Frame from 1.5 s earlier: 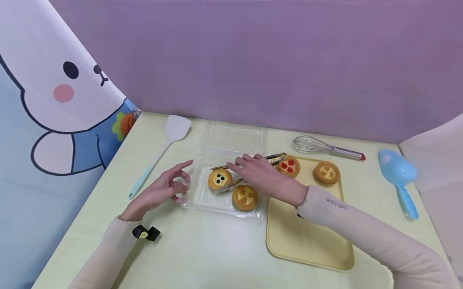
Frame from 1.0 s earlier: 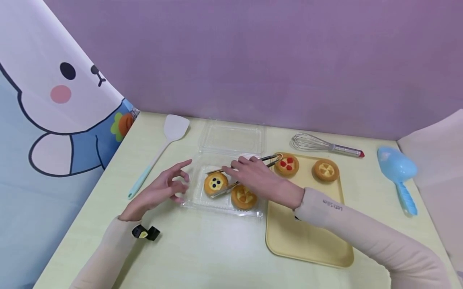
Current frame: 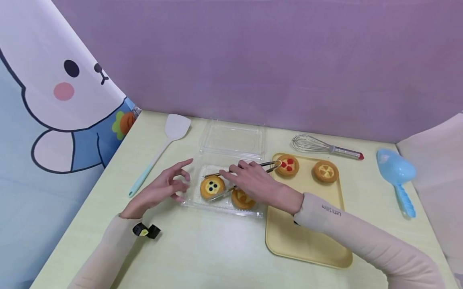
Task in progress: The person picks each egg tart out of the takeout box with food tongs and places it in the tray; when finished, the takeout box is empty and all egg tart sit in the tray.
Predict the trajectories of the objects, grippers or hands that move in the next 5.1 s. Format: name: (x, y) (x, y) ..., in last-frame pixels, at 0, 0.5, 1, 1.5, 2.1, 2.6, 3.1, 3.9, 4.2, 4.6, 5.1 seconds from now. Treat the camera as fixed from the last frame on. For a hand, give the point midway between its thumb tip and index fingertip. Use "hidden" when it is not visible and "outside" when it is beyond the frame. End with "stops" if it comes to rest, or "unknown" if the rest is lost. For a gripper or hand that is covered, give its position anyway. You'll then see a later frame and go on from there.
metal food tongs: (241, 177) (250, 173) (279, 167) (317, 172) (335, 194) (326, 201) (325, 202) (326, 202) (328, 201) (327, 199) (306, 186)
egg tart with three blueberries: (212, 188) (217, 182) (243, 169) (275, 168) (293, 185) (287, 193) (286, 193) stops
right hand: (231, 177) (237, 173) (262, 169) (295, 171) (313, 189) (306, 197) (305, 198) (307, 198) (308, 197) (306, 195) (286, 185)

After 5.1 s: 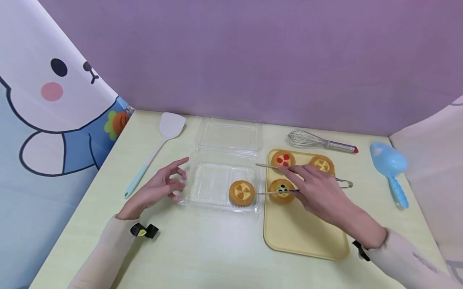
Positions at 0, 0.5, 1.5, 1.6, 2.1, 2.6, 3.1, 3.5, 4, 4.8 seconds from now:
metal food tongs: (302, 182) (280, 175) (275, 166) (273, 166) (267, 163) (270, 166) (266, 167) (263, 164) (258, 166) (258, 170)
egg tart with orange wedge topping: (242, 193) (242, 193) (242, 189) (241, 188) (236, 182) (236, 182) (236, 182) (232, 177) (227, 177) (224, 179)
right hand: (283, 181) (261, 179) (259, 170) (257, 170) (250, 167) (254, 171) (253, 167) (250, 166) (245, 167) (241, 173)

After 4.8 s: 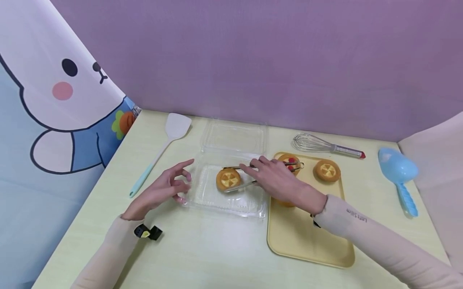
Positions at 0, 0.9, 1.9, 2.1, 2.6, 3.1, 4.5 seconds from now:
metal food tongs: (263, 173) (293, 169) (373, 192) (377, 198) (381, 208) (382, 212) (390, 211)
egg tart with orange wedge topping: (229, 181) (251, 169) (321, 181) (325, 188) (329, 198) stops
right hand: (245, 175) (275, 170) (346, 188) (350, 194) (354, 203) (355, 207) (363, 205)

